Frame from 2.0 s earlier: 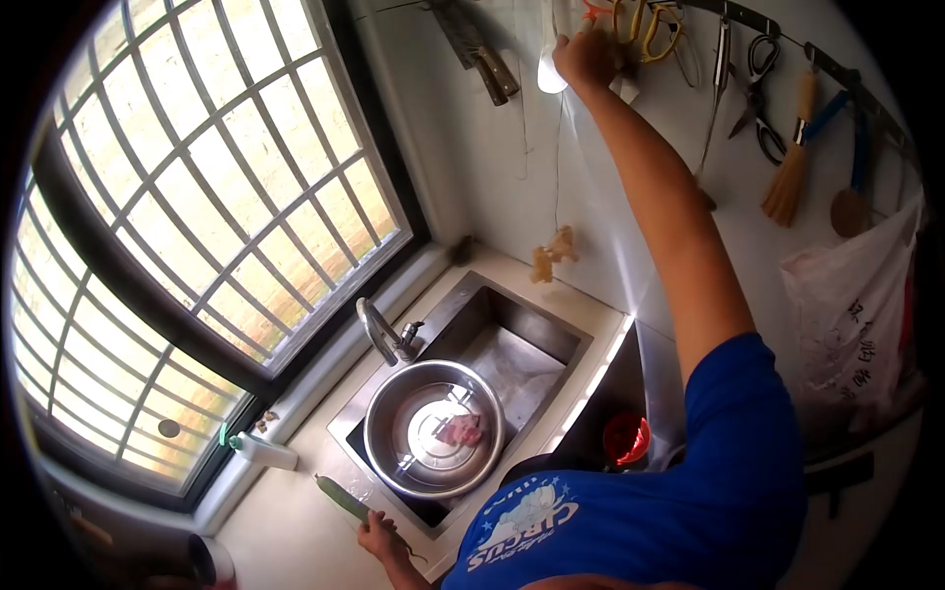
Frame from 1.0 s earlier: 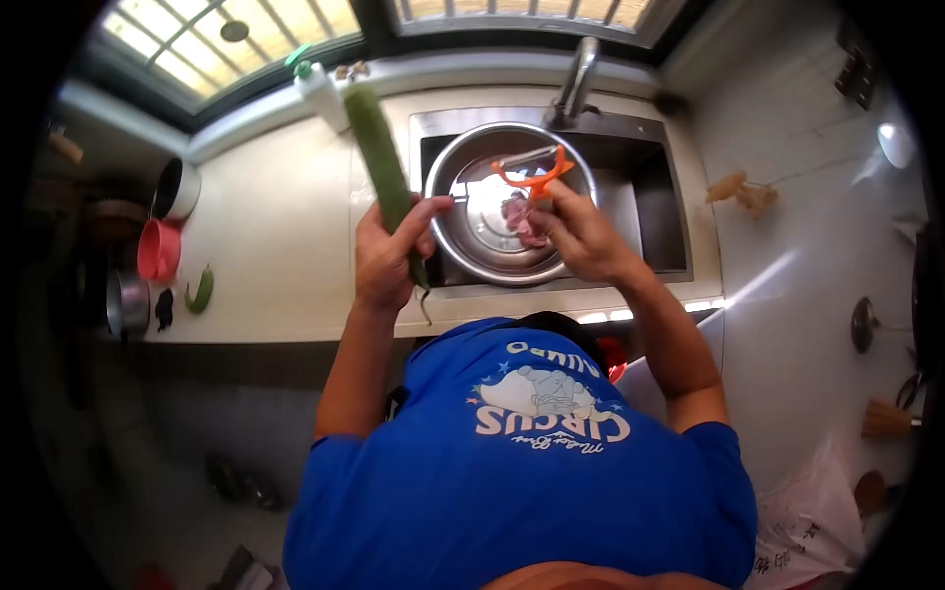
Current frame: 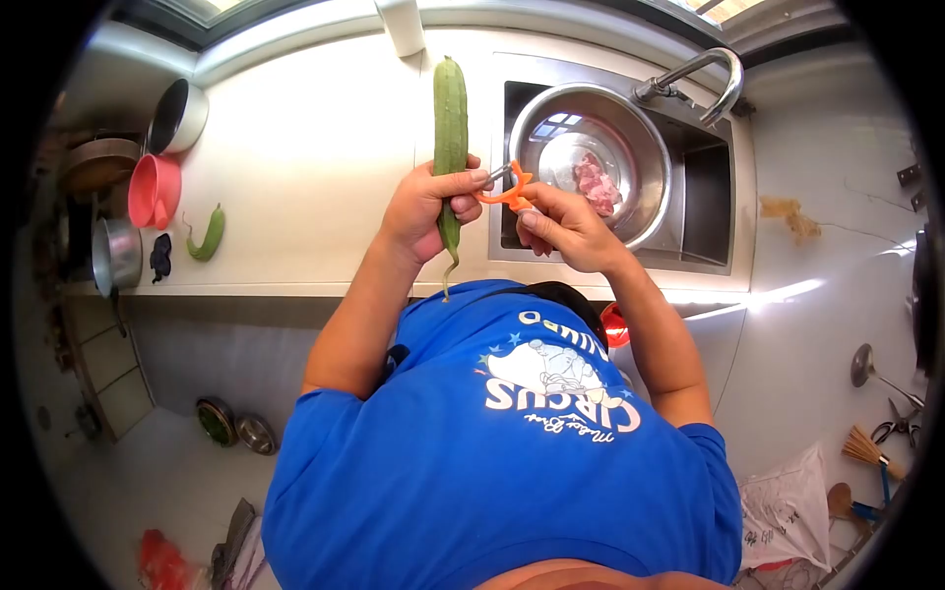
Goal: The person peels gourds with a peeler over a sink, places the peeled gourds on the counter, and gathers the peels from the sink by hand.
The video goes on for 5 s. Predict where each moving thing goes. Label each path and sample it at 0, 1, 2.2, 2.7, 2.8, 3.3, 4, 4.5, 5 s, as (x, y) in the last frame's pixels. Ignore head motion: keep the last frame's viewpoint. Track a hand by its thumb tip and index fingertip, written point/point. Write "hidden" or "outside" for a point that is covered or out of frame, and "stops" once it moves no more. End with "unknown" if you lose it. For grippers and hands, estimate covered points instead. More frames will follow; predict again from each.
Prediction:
long green ridged gourd: (450, 152) (415, 176) (411, 200) (377, 191) (371, 184) (364, 173) (428, 198) (462, 224) (482, 219)
orange peeler: (515, 198) (481, 220) (516, 207) (538, 237) (542, 244) (608, 244) (639, 223) (675, 212) (710, 218)
steel basin with raw meat: (589, 167) (589, 167) (589, 167) (589, 167) (589, 167) (589, 167) (588, 171) (627, 183) (665, 190)
left hand: (478, 173)/(478, 164) (455, 211)/(439, 193) (395, 158)/(416, 150) (361, 187)/(387, 178) (360, 185)/(380, 173) (369, 162)/(378, 172) (428, 185)/(442, 196) (459, 208)/(471, 219) (479, 206)/(493, 209)
right hand: (525, 214)/(506, 207) (487, 239)/(488, 194) (507, 166)/(481, 173) (530, 201)/(507, 198) (536, 207)/(513, 205) (616, 203)/(597, 202) (631, 194)/(634, 187) (668, 198)/(669, 193) (704, 203)/(705, 195)

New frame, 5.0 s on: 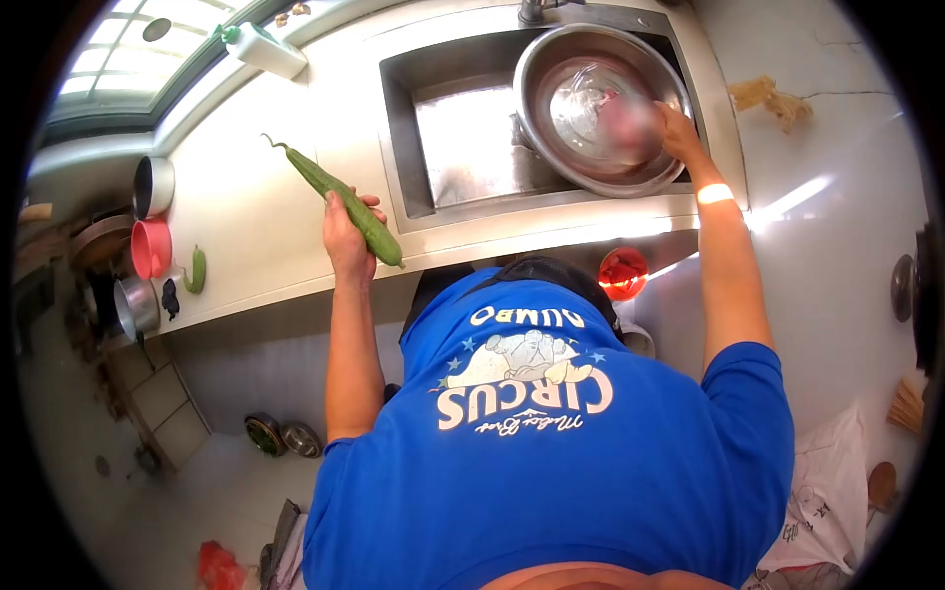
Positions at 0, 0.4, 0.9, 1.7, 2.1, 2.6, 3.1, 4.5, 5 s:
long green ridged gourd: (343, 202) (356, 170) (422, 138) (428, 129) (447, 108) (394, 74) (375, 73) (348, 69) (383, 106)
orange peeler: (666, 127) (682, 126) (504, 142) (450, 84) (466, 71) (437, 136) (458, 155) (440, 155) (405, 46)
left hand: (329, 193)/(356, 189) (337, 166)/(368, 152) (404, 128)/(433, 129) (415, 117)/(428, 99) (427, 88)/(448, 73) (373, 60)/(398, 52) (349, 62)/(380, 61) (319, 59)/(350, 54) (363, 84)/(395, 84)
right hand: (650, 111)/(654, 102) (670, 107)/(677, 103) (472, 96)/(471, 99) (409, 44)/(427, 44) (428, 31)/(440, 35) (402, 108)/(427, 102) (423, 132)/(436, 127) (403, 132)/(421, 123) (352, 19)/(382, 18)

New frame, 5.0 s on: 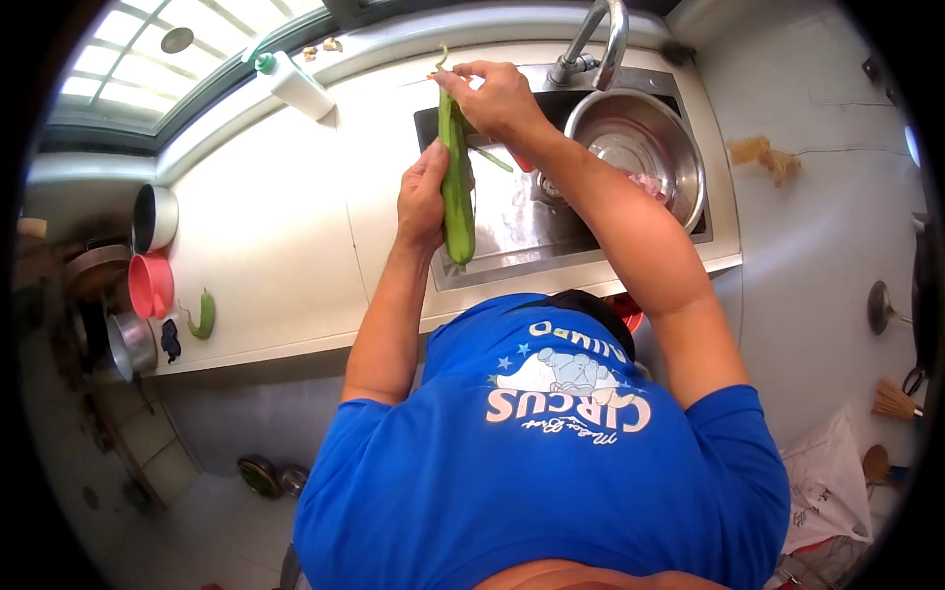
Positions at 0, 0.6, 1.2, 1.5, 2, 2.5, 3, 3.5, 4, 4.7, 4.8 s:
long green ridged gourd: (455, 173) (417, 134) (434, 149) (453, 165) (425, 130) (417, 136) (441, 147) (424, 134) (391, 137) (448, 167) (441, 162)
orange peeler: (480, 114) (473, 200) (501, 164) (485, 110) (473, 194) (500, 194) (468, 131) (480, 208) (493, 254) (472, 114) (467, 125)
left hand: (438, 147)/(466, 150) (393, 114)/(421, 115) (412, 126)/(441, 120) (429, 140)/(459, 138) (404, 114)/(428, 113) (388, 114)/(416, 111) (416, 124)/(434, 106) (396, 115)/(419, 105) (358, 119)/(388, 113) (427, 139)/(456, 140) (421, 134)/(450, 135)
right hand: (434, 77)/(453, 78) (434, 171)/(447, 160) (471, 128)/(474, 123) (442, 72)/(455, 75) (438, 171)/(449, 157) (467, 172)/(478, 160) (430, 98)/(444, 96) (443, 183)/(452, 172) (466, 233)/(474, 217) (433, 80)/(449, 85) (429, 95)/(442, 93)

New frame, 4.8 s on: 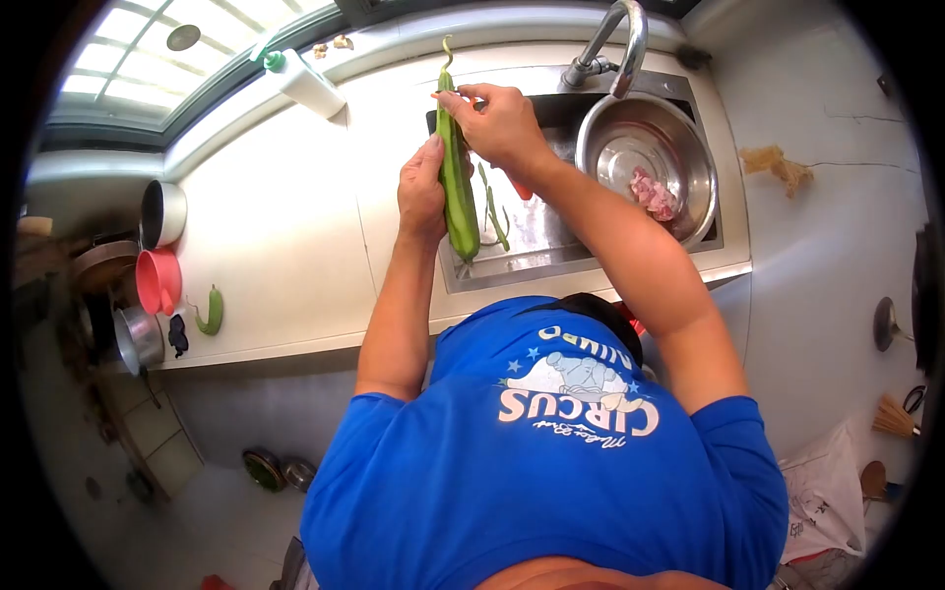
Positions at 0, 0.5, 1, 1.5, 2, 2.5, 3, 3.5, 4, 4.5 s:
long green ridged gourd: (455, 168) (438, 142) (414, 139) (442, 165) (472, 169) (448, 153) (442, 166) (472, 173) (443, 138) (416, 126)
orange peeler: (481, 131) (494, 209) (517, 236) (517, 173) (511, 112) (494, 190) (514, 180) (499, 126) (490, 193) (510, 255)
left hand: (434, 139)/(464, 140) (414, 114)/(439, 118) (383, 112)/(413, 112) (437, 138)/(451, 134) (453, 140)/(474, 128) (424, 125)/(439, 109) (420, 134)/(447, 129) (457, 135)/(476, 126) (419, 106)/(442, 101) (384, 102)/(412, 95)
right hand: (443, 100)/(456, 96) (459, 184)/(471, 176) (487, 215)/(497, 199) (483, 138)/(488, 131) (470, 77)/(485, 77) (456, 165)/(466, 155) (482, 150)/(489, 143) (460, 93)/(478, 93) (455, 167)/(464, 163) (479, 231)/(486, 217)

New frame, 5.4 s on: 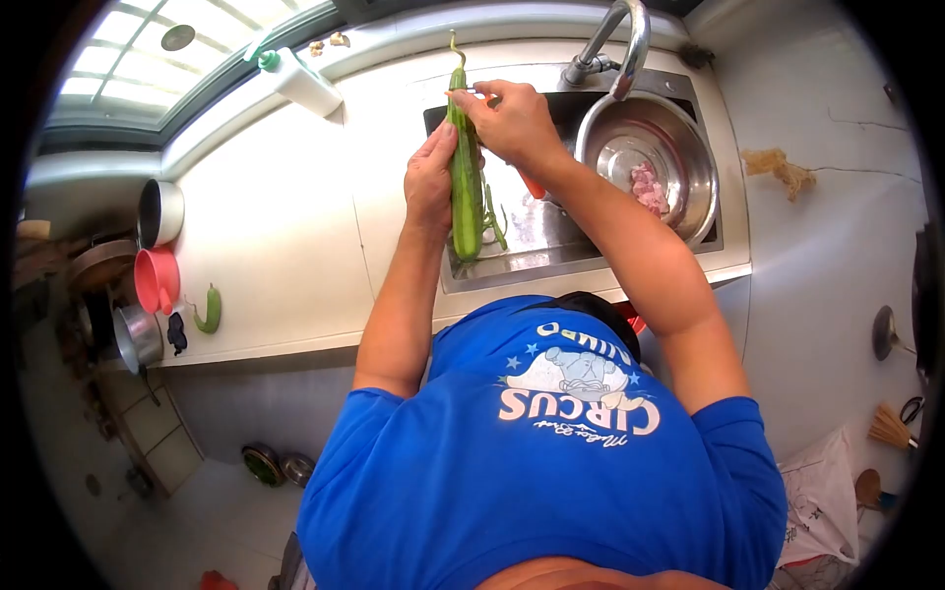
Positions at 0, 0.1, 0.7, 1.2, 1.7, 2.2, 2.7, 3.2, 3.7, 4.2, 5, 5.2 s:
long green ridged gourd: (464, 167) (463, 163) (427, 133) (445, 163) (458, 169) (460, 151) (421, 137) (454, 157) (420, 138) (449, 150) (444, 160) (463, 165)
orange peeler: (495, 133) (494, 147) (493, 250) (507, 157) (490, 140) (497, 165) (489, 267) (487, 149) (485, 231) (501, 171) (515, 196) (494, 148)
left hand: (446, 127)/(468, 118) (443, 121)/(465, 112) (400, 99)/(420, 102) (426, 127)/(456, 132) (443, 126)/(470, 119) (443, 110)/(467, 110) (396, 102)/(415, 103) (427, 121)/(455, 114) (388, 110)/(408, 105) (418, 117)/(444, 116) (418, 123)/(440, 121) (438, 128)/(459, 124)
right hand: (455, 95)/(472, 93) (453, 113)/(469, 108) (455, 227)/(466, 207) (471, 120)/(480, 118) (446, 106)/(469, 101) (463, 129)/(474, 131) (459, 246)/(472, 228) (443, 118)/(460, 105) (445, 212)/(460, 191) (461, 141)/(477, 123) (476, 171)/(489, 159) (456, 118)/(470, 108)

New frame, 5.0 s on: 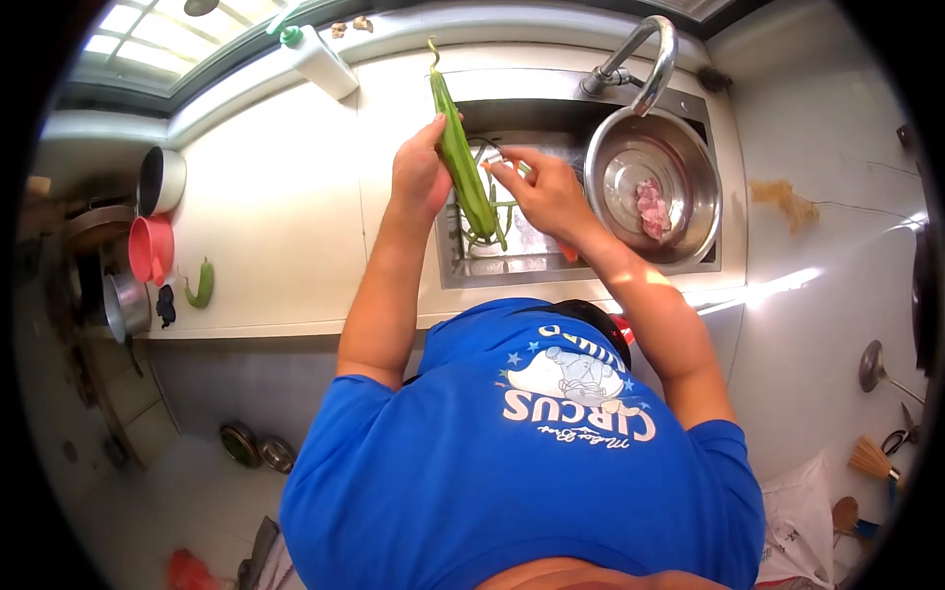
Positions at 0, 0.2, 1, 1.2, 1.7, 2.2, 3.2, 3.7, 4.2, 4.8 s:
long green ridged gourd: (459, 155) (478, 162) (458, 160) (469, 157) (455, 157) (443, 140) (456, 137) stops
orange peeler: (527, 199) (512, 149) (529, 223) (534, 228) (521, 222) (519, 224) (523, 224) (513, 221) (511, 216) (519, 242)
left hand: (437, 115)/(459, 116) (458, 123)/(478, 121) (425, 124)/(437, 128) (457, 144)/(470, 146) (447, 142)/(462, 150) (438, 125)/(442, 130) (449, 125)/(462, 125) (452, 121)/(457, 130) (440, 127)/(459, 128) (440, 125)/(461, 131)
right hand: (492, 170)/(504, 159) (479, 114)/(492, 107) (497, 208)/(502, 185) (513, 195)/(494, 187) (495, 186)/(488, 186) (497, 190)/(504, 180) (503, 189)/(498, 185) (493, 192)/(501, 180) (492, 187)/(496, 176) (496, 212)/(492, 206)

